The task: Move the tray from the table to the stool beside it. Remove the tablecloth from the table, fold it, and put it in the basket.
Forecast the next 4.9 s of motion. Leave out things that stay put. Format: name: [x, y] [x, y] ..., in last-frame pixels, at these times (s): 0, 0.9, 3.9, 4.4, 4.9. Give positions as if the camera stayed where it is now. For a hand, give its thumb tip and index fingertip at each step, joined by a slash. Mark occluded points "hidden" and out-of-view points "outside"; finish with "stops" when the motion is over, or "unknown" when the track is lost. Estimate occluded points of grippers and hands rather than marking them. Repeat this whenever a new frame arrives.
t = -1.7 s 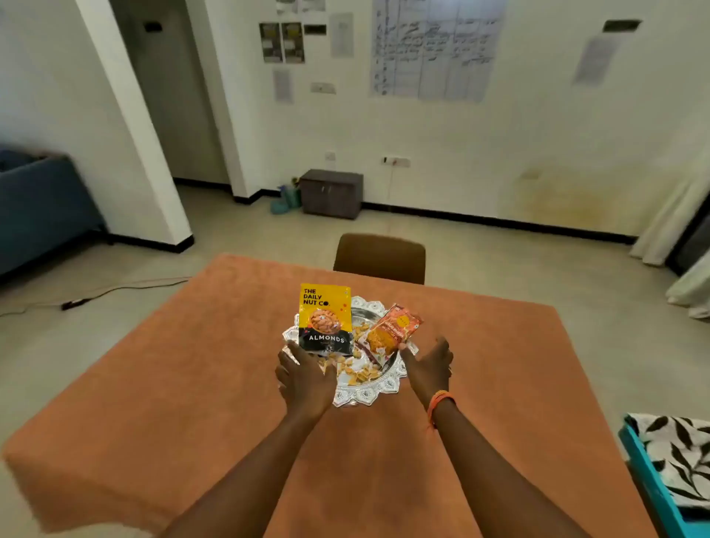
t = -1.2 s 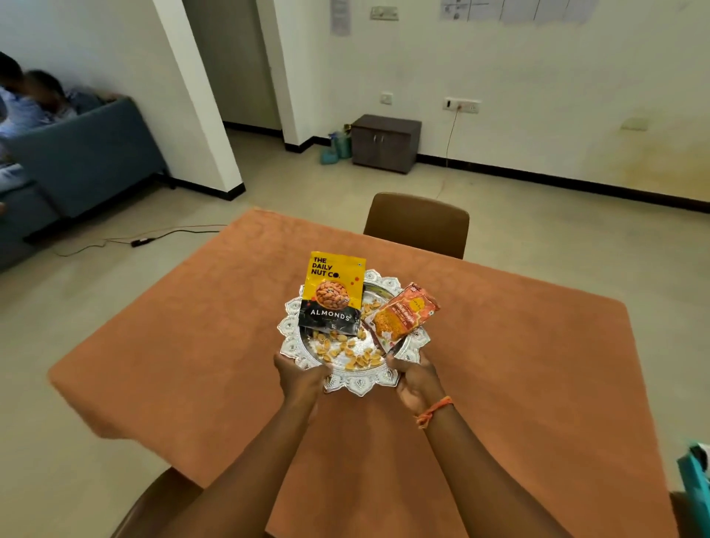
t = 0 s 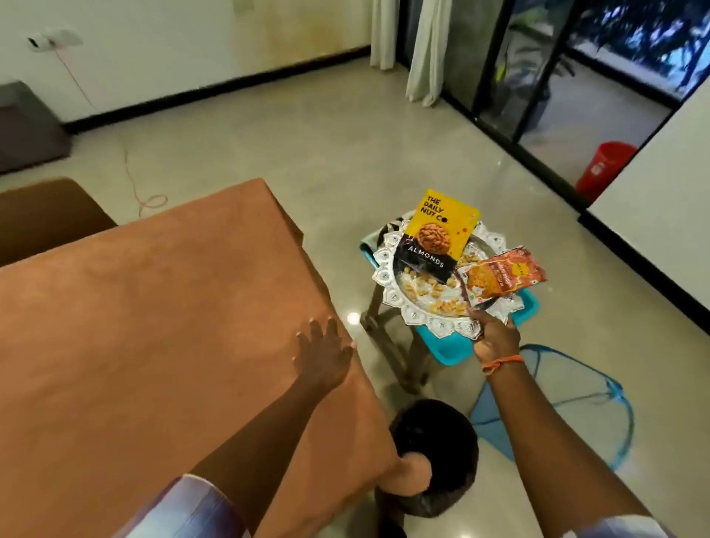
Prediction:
silver tray with snack packets: [448, 274] [471, 299] [466, 295] stops
orange tablecloth: [144, 361] [144, 361] [89, 423] [115, 409] [106, 410]
left hand: [353, 339]/[330, 318] [370, 347]/[332, 325] [237, 431]/[211, 406] [207, 425]/[215, 420] [191, 387]/[172, 395]
right hand: [464, 310]/[488, 305] [484, 329]/[479, 332] [197, 499]/[210, 486] [288, 319]/[290, 313] [215, 412]/[196, 402]

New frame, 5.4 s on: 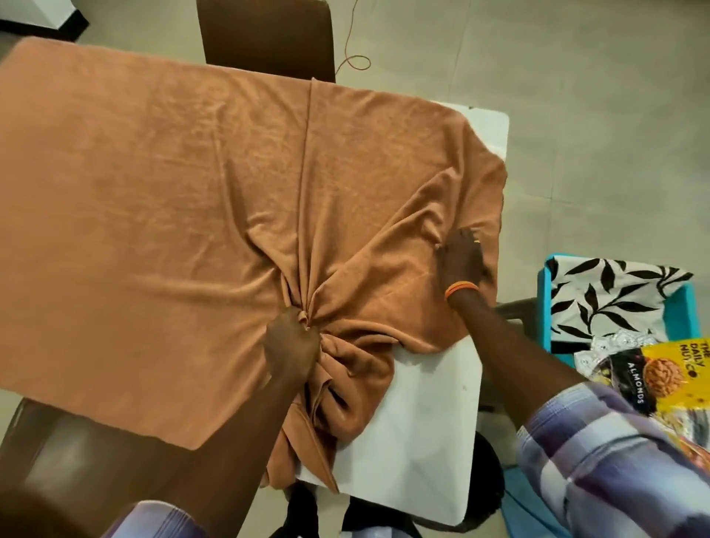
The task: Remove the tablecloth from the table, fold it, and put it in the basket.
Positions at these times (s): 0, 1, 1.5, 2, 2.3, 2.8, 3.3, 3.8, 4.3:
orange tablecloth: [250, 244] [157, 251] [123, 231] [119, 232] [121, 229] [121, 229] [121, 229] [123, 230] [115, 231]
left hand: [311, 325]/[308, 320] [217, 382]/[165, 356] [105, 365]/[140, 357] outside outside outside outside outside outside
right hand: [442, 289]/[448, 283] [310, 366]/[302, 328] [117, 316]/[137, 278] [81, 358]/[106, 316] outside outside outside outside outside

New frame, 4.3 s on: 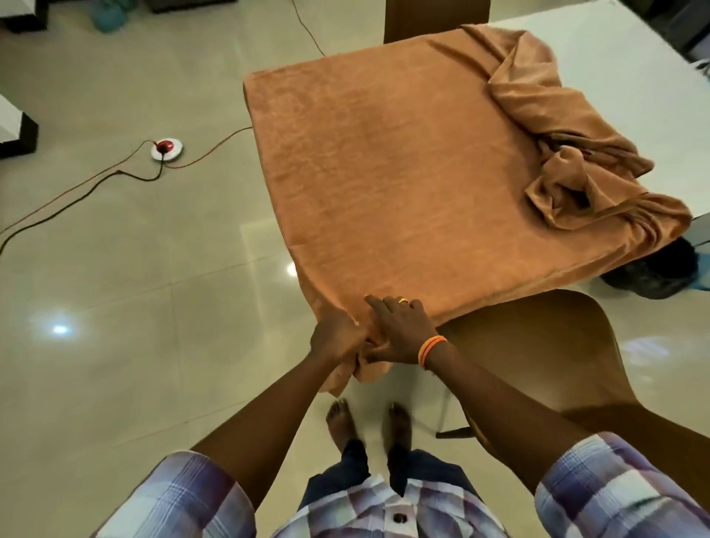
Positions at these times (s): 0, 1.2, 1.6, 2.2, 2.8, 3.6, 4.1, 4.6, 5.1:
orange tablecloth: [438, 189] [415, 179] [403, 173] [395, 166] [391, 160] [380, 167] [380, 166] [387, 172] [419, 194]
left hand: [365, 323]/[360, 330] [473, 258]/[462, 192] [487, 198]/[485, 196] [523, 180]/[474, 171] [506, 193]/[495, 176] [526, 219]/[517, 168] [527, 215]/[509, 164] [451, 190]/[450, 178] [279, 123]/[252, 119]
right hand: [366, 352]/[372, 299] [540, 194]/[592, 161] [583, 189]/[587, 179] [531, 208]/[539, 192] [559, 135]/[550, 130] [567, 112]/[576, 124] [544, 128]/[557, 112] [466, 158]/[470, 154] [357, 133]/[370, 134]

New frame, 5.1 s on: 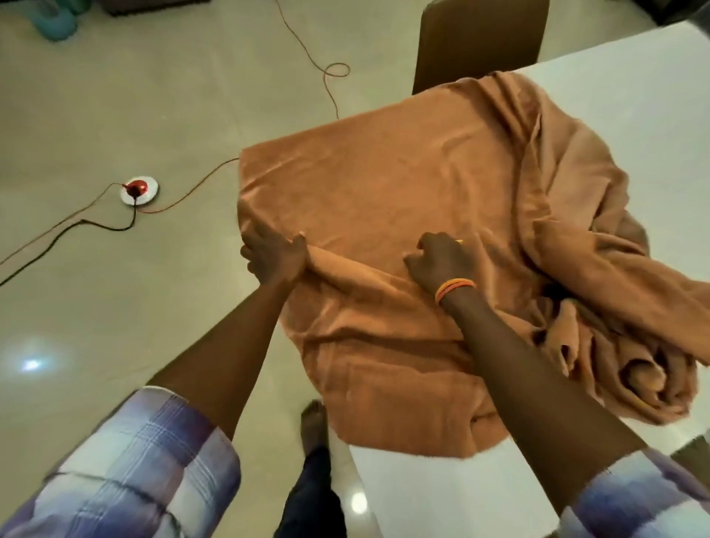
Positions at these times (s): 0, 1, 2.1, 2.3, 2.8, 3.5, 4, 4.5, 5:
orange tablecloth: [455, 266] [460, 274] [637, 272] [628, 269] [605, 263] [561, 252] [601, 269] [636, 340] [652, 365]
left hand: [296, 234]/[257, 227] [356, 280]/[330, 250] outside/[659, 283] outside/[668, 272] [609, 290]/[607, 269] [597, 287]/[540, 250] [576, 289]/[521, 239] [612, 315]/[548, 269] [663, 357]/[601, 290]
right hand: [409, 254]/[424, 249] [466, 265]/[472, 256] [675, 312]/[675, 307] outside [608, 305]/[612, 287] [553, 188]/[592, 157] [639, 219]/[641, 190] [649, 396]/[662, 329] outside

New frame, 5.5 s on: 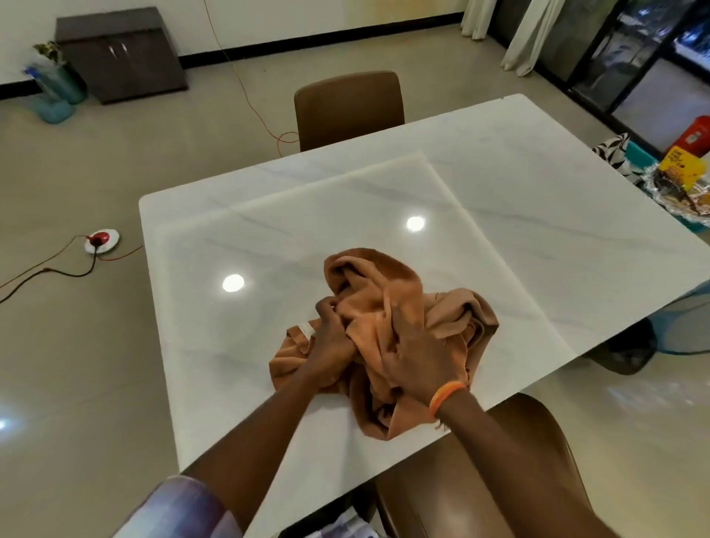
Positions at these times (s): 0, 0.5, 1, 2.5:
orange tablecloth: [383, 338] [399, 347] [395, 360] [361, 355]
left hand: [378, 327]/[345, 300] [368, 325]/[316, 319] [371, 357]/[332, 328] [368, 366]/[343, 370]
right hand: [380, 342]/[396, 293] [347, 417]/[343, 382] [442, 333]/[490, 299] [381, 368]/[408, 338]

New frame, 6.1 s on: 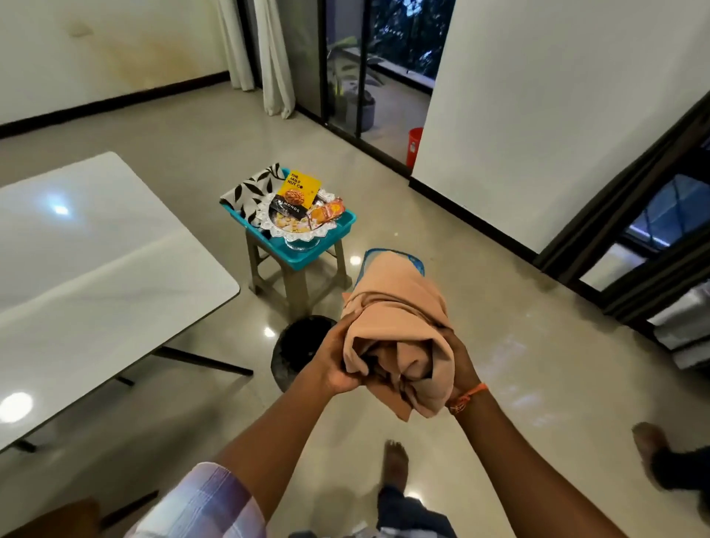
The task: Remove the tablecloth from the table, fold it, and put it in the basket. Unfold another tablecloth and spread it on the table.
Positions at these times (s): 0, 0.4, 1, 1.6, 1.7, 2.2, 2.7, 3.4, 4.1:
black and white leaf-print tablecloth: [251, 191] [251, 191] [251, 191] [251, 191] [251, 191] [251, 191] [251, 191] [262, 193] [238, 135]

